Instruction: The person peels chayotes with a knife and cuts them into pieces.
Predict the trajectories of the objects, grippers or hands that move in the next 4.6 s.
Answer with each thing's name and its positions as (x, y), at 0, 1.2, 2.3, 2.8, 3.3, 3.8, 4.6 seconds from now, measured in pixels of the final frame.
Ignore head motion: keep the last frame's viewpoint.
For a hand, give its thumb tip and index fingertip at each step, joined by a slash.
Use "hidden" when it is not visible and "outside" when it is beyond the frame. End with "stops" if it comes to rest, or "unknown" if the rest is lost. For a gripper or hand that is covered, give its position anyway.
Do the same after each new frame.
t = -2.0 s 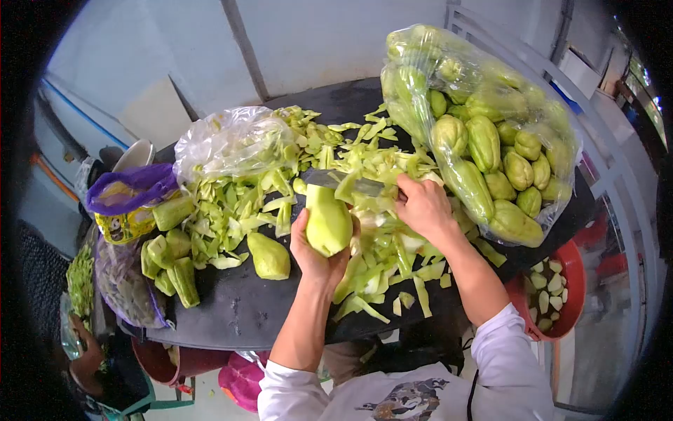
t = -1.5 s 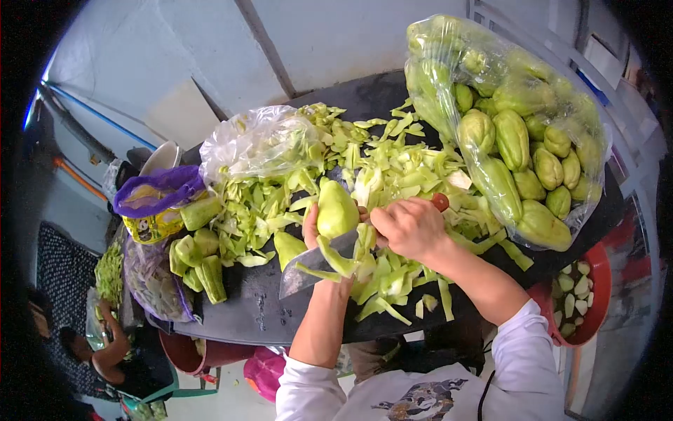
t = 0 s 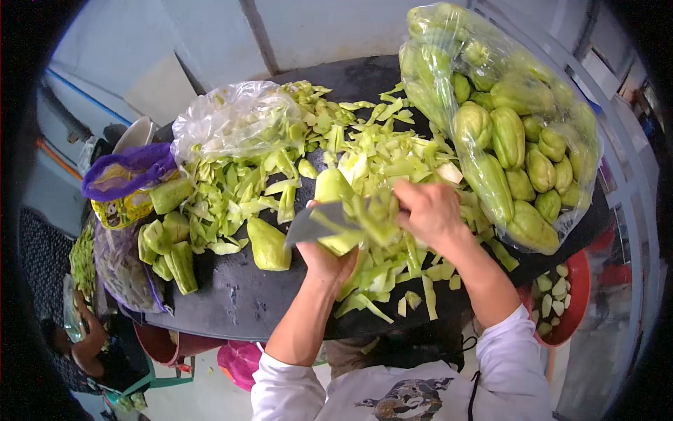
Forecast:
large knife with red handle: (352, 216) (354, 210) (351, 207) (372, 168) (386, 162) (385, 171) (342, 243)
left hand: (305, 206)/(340, 192) (298, 200)/(337, 184) (300, 211)/(333, 189) (309, 206)/(349, 187) (304, 192)/(335, 175) (316, 189)/(356, 185) (310, 196)/(348, 192)
right hand: (390, 210)/(404, 201) (388, 208)/(406, 199) (397, 203)/(404, 197) (412, 181)/(416, 172) (417, 183)/(426, 173) (416, 191)/(427, 179) (382, 224)/(393, 218)

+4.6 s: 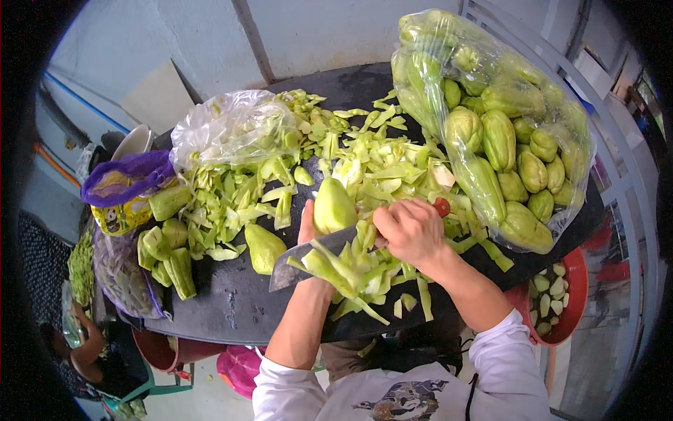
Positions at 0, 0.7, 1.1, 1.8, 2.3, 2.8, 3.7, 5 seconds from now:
large knife with red handle: (336, 246) (341, 227) (340, 225) (378, 169) (336, 240) (340, 228) (342, 241) (379, 171)
left hand: (306, 202)/(342, 197) (304, 204)/(337, 196) (306, 206)/(334, 198) (301, 201)/(342, 195) (292, 202)/(340, 200) (293, 207)/(332, 194) (304, 209)/(342, 197) (299, 206)/(341, 193)
right hand: (376, 227)/(386, 221) (387, 217)/(394, 211) (389, 213)/(393, 209) (408, 192)/(412, 179) (378, 229)/(391, 218) (381, 221)/(395, 212) (373, 227)/(394, 217) (415, 188)/(421, 179)

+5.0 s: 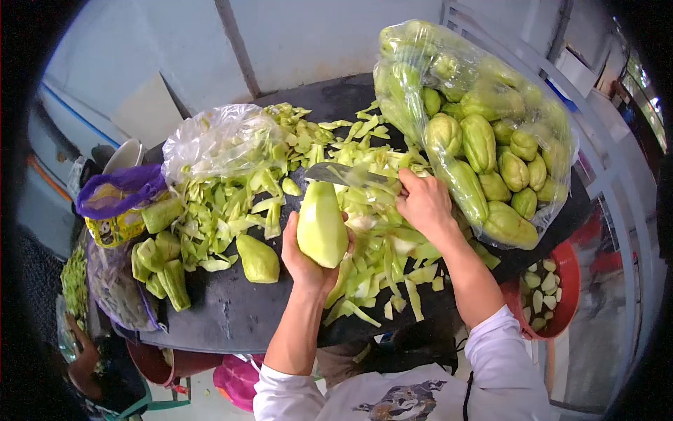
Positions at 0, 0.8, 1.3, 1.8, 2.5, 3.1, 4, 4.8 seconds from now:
large knife with red handle: (363, 179) (323, 260) (337, 221) (348, 208) (369, 175) (370, 153) (402, 152) (405, 152)
pale green chayote: (322, 224) (315, 219) (315, 223) (312, 225) (322, 224) (334, 210) (326, 228) (341, 211)
left hand: (288, 214)/(327, 200) (285, 215)/(323, 201) (277, 221)/(307, 201) (279, 221)/(309, 203) (294, 223)/(323, 197) (350, 225)/(319, 189) (307, 174)/(300, 131) (334, 231)/(351, 184)
right hand: (398, 194)/(404, 185) (359, 234)/(374, 229) (369, 220)/(381, 210) (381, 210)/(390, 203) (397, 198)/(404, 189) (408, 193)/(421, 184) (428, 186)/(441, 182) (408, 197)/(407, 193)

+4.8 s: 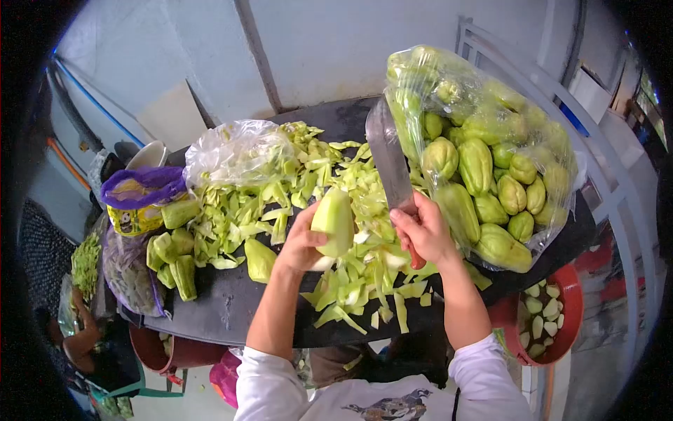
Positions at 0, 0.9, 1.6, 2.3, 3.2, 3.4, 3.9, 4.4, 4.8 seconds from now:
large knife with red handle: (393, 174) (361, 188) (359, 187) (357, 195) (335, 197) (335, 192) (328, 186) (314, 198) (325, 186)
pale green chayote: (332, 223) (320, 212) (329, 222) (338, 233) (339, 230) (337, 227) (335, 226) (330, 237) (331, 227)
left hand: (323, 239)/(345, 200) (309, 223)/(307, 206) (323, 247)/(300, 213) (349, 254)/(339, 214) (346, 242)/(337, 213) (345, 239)/(335, 211) (295, 222)/(321, 200) (289, 219)/(313, 209) (300, 215)/(315, 200)
right hand: (392, 214)/(394, 211) (343, 242)/(373, 222) (345, 247)/(376, 224) (350, 255)/(379, 224) (340, 251)/(364, 230) (338, 248)/(362, 229) (321, 275)/(344, 223) (321, 284)/(342, 224) (323, 271)/(346, 226)

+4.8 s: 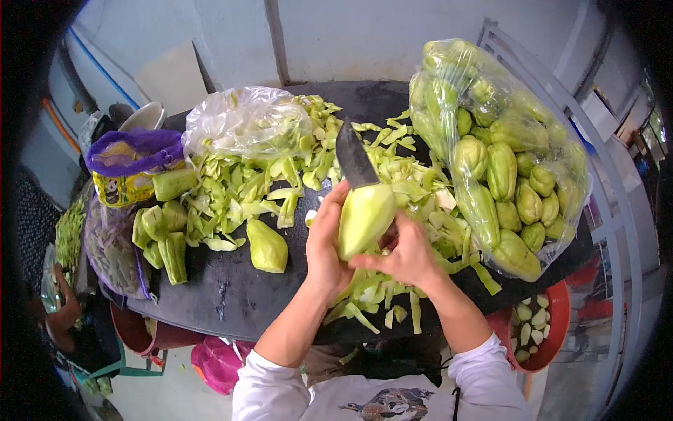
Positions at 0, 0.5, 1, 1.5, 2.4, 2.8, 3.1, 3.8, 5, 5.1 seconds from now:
large knife with red handle: (360, 171) (373, 177) (348, 186) (342, 190) (336, 187) (322, 206) (319, 208) (386, 192) (388, 182) (366, 193)
pale green chayote: (366, 219) (365, 221) (360, 225) (366, 220) (357, 223) (351, 217) (344, 211) (341, 202) (323, 206) (310, 205)
peeled chayote half: hidden hidden hidden hidden hidden hidden hidden (361, 208) (337, 234) (337, 234)
left hand: (333, 202)/(346, 185) (372, 242)/(356, 192) (370, 241)/(363, 206) (371, 232)/(362, 204) (289, 230)/(338, 189) (282, 228)/(328, 183) (282, 228)/(313, 181) (335, 199)/(325, 174) (296, 203)/(326, 177) (280, 201)/(311, 174)
right hand: (351, 269)/(376, 217) (365, 245)/(379, 225) (365, 251)/(377, 227) (371, 244)/(376, 228) (342, 278)/(359, 241) (341, 266)/(359, 252) (341, 260)/(359, 261) (362, 240)/(375, 224) (395, 224)/(399, 226) (382, 236)/(390, 234)

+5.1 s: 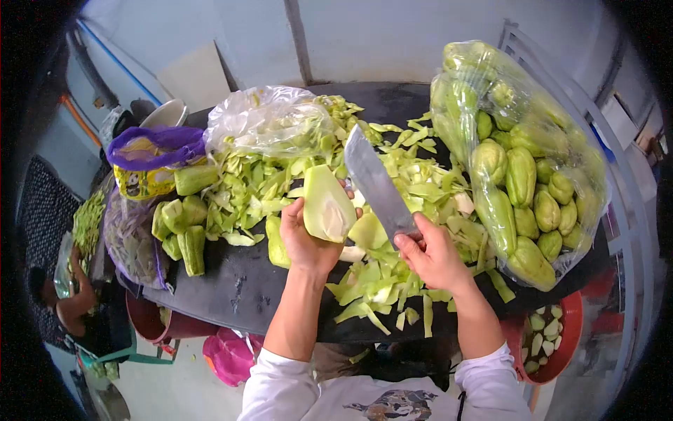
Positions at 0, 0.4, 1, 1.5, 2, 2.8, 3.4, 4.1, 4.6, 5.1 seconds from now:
large knife with red handle: (384, 195) (367, 212) (371, 212) (366, 212) (365, 203) (324, 254) (326, 251) (327, 220) (356, 206) (395, 185)
pale green chayote: (328, 204) (310, 204) (304, 208) (321, 214) (351, 221) (278, 213) (284, 212) (334, 212) (340, 215) (342, 209)
left hand: (298, 200)/(329, 174) (276, 195)/(305, 173) (264, 199)/(291, 170) (288, 199)/(316, 175) (314, 203)/(348, 188) (238, 216)/(258, 192) (242, 217)/(265, 191) (296, 207)/(320, 189) (309, 197)/(334, 180) (309, 186)/(346, 173)
right hand: (397, 238)/(406, 237) (382, 250)/(391, 241) (383, 250)/(393, 242) (377, 254)/(388, 247) (376, 251)/(380, 242) (371, 270)/(368, 257) (371, 269)/(369, 259) (372, 254)/(372, 242) (384, 243)/(387, 225) (403, 226)/(408, 222)

